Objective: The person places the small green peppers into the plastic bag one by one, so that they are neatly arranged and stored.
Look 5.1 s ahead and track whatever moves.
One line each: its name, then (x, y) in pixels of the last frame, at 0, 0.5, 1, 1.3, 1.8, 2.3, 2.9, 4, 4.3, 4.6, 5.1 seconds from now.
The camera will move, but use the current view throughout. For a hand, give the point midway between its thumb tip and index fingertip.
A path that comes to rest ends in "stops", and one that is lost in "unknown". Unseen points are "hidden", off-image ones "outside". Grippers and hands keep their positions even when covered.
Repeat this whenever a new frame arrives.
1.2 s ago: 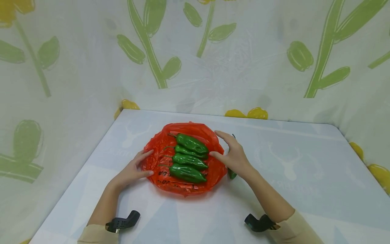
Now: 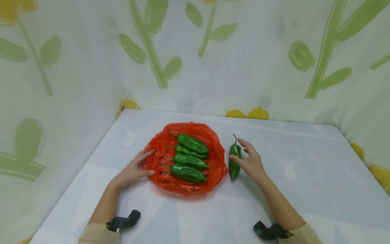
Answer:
small green pepper: (235, 161) (235, 160) (237, 157) (237, 156) (239, 151) (237, 145) (230, 143) (208, 142) (199, 144) (191, 150) (187, 153)
right hand: (232, 148) (231, 152) (232, 152) (233, 152) (234, 149) (233, 144) (225, 140) (202, 141) (194, 145) (187, 150) (185, 155)

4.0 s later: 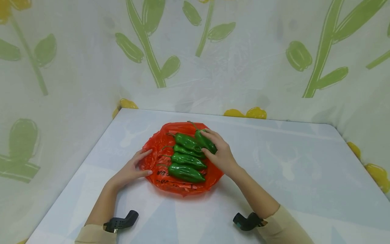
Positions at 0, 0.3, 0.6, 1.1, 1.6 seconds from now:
small green pepper: (206, 142) (196, 144) (189, 150) (185, 153) hidden
right hand: (200, 141) (191, 145) (185, 150) (183, 155) unknown

